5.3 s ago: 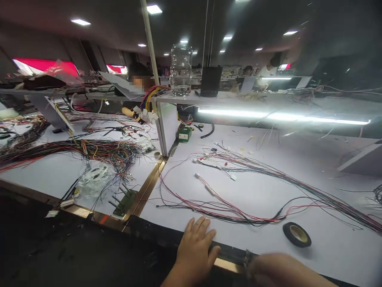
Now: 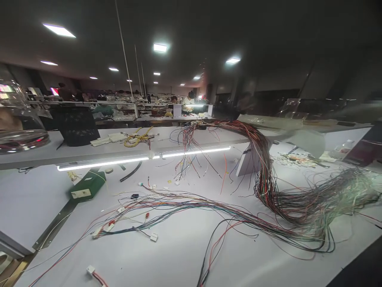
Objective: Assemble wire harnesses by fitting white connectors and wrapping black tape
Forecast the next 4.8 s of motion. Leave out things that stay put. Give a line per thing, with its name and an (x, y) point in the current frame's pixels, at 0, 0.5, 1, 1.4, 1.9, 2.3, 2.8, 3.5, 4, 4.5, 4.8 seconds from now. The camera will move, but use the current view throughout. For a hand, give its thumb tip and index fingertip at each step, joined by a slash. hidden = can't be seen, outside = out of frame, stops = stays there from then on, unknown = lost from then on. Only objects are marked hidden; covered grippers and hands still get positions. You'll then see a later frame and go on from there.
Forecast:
black tape roll: hidden hidden hidden outside outside outside outside (155, 274) (158, 268) (158, 268) (160, 263)
red and black wire harness with white connector: (104, 283) (104, 283) (104, 283) (104, 283) (104, 283) (104, 283) (104, 283) (104, 283) outside outside outside

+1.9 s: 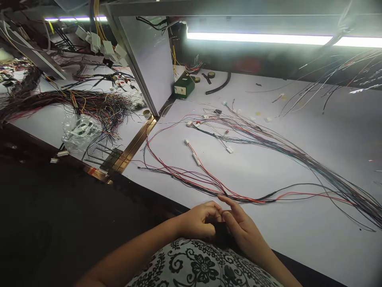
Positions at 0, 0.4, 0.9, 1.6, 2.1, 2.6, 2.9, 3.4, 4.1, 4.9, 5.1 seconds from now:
black tape roll: (221, 229) (225, 212) (223, 213) (231, 165) (235, 164) (235, 164) (235, 163) (234, 171) (235, 171) (239, 173) (235, 173)
red and black wire harness with white connector: (196, 159) (196, 159) (196, 159) (196, 159) (193, 158) (228, 163) (213, 163) (215, 163) (215, 167) (217, 169) (223, 170)
left hand: (214, 236)/(217, 228) (209, 216)/(218, 201) (213, 212)/(220, 214) (187, 171)/(188, 170) (184, 150)/(187, 147) (231, 162)/(231, 172) (218, 158)/(219, 164) (223, 166)/(224, 166) (229, 173)/(223, 170) (219, 161)/(221, 168) (226, 166)/(224, 172)
right hand: (224, 211)/(218, 198) (233, 216)/(227, 198) (227, 224)/(221, 207) (231, 172)/(225, 169) (203, 170)/(201, 162) (243, 154)/(237, 143) (240, 172)/(233, 163) (238, 163)/(233, 159) (238, 181)/(237, 169) (238, 172)/(233, 174) (234, 172)/(230, 176)

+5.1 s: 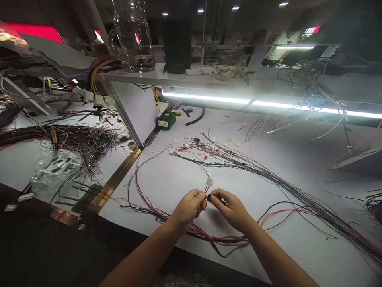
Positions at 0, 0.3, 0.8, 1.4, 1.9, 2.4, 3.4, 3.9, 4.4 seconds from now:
black tape roll: (214, 199) (213, 197) (216, 207) (214, 201) (216, 210) (213, 202) (205, 189) (197, 190) hidden
red and black wire harness with white connector: (204, 197) (206, 199) (207, 203) (211, 212) (205, 205) (212, 214) (193, 194) (181, 189) (203, 191)
left hand: (205, 193)/(205, 199) (207, 197)/(206, 206) (209, 201)/(205, 211) (214, 215)/(214, 224) (207, 202)/(206, 207) (216, 217)/(213, 221) (200, 186)/(202, 187) (186, 175)/(185, 177) (205, 191)/(207, 199)
right hand: (212, 198)/(210, 203) (211, 197)/(211, 201) (221, 196)/(213, 184) (223, 197)/(219, 180) (227, 216)/(222, 214) (231, 187)/(217, 177) (201, 192)/(199, 191) (191, 209)/(182, 203) (209, 178)/(203, 181)

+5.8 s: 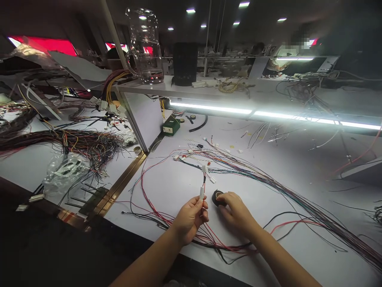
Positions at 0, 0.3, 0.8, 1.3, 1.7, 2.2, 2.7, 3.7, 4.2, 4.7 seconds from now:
black tape roll: (218, 198) (218, 198) (218, 198) (218, 198) (218, 198) (218, 198) (218, 198) (221, 202) (217, 203) (225, 209)
red and black wire harness with white connector: (202, 193) (211, 198) (213, 203) (214, 207) (215, 206) (213, 204) (214, 204) (204, 197) (209, 200) (218, 206)
left hand: (203, 199)/(206, 199) (211, 205)/(215, 211) (215, 209)/(217, 216) (220, 217)/(224, 217) (215, 211)/(216, 223) (214, 208)/(215, 221) (215, 209)/(217, 218) (205, 203)/(206, 202) (209, 204)/(208, 204) (215, 210)/(215, 212)
right hand: (221, 205)/(217, 201) (216, 191)/(215, 195) (216, 194)/(219, 202) (216, 202)/(214, 205) (217, 203)/(215, 205) (217, 204)/(210, 199) (216, 203)/(211, 198) (227, 204)/(232, 205) (217, 206)/(225, 210) (215, 207)/(218, 196)

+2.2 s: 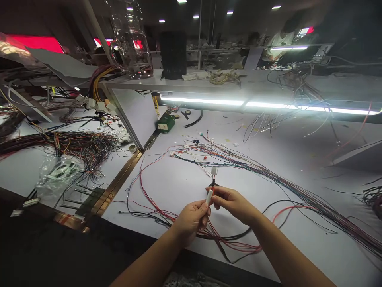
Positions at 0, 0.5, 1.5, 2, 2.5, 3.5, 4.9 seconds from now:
black tape roll: (213, 191) (213, 191) (216, 195) (212, 196) (219, 201) (219, 209) (218, 187)
red and black wire harness with white connector: (209, 198) (209, 197) (200, 191) (205, 194) (214, 199) (211, 202) (184, 188)
left hand: (209, 202)/(211, 214) (210, 203)/(213, 211) (201, 197)/(202, 196) (205, 198)/(204, 198) (210, 203)/(211, 205) (208, 196)/(204, 202) (194, 194)/(191, 194)
right hand: (212, 197)/(206, 193) (211, 196)/(207, 192) (222, 197)/(228, 197) (212, 199)/(221, 203) (211, 200)/(214, 189) (228, 224)/(224, 218) (219, 191)/(209, 183)

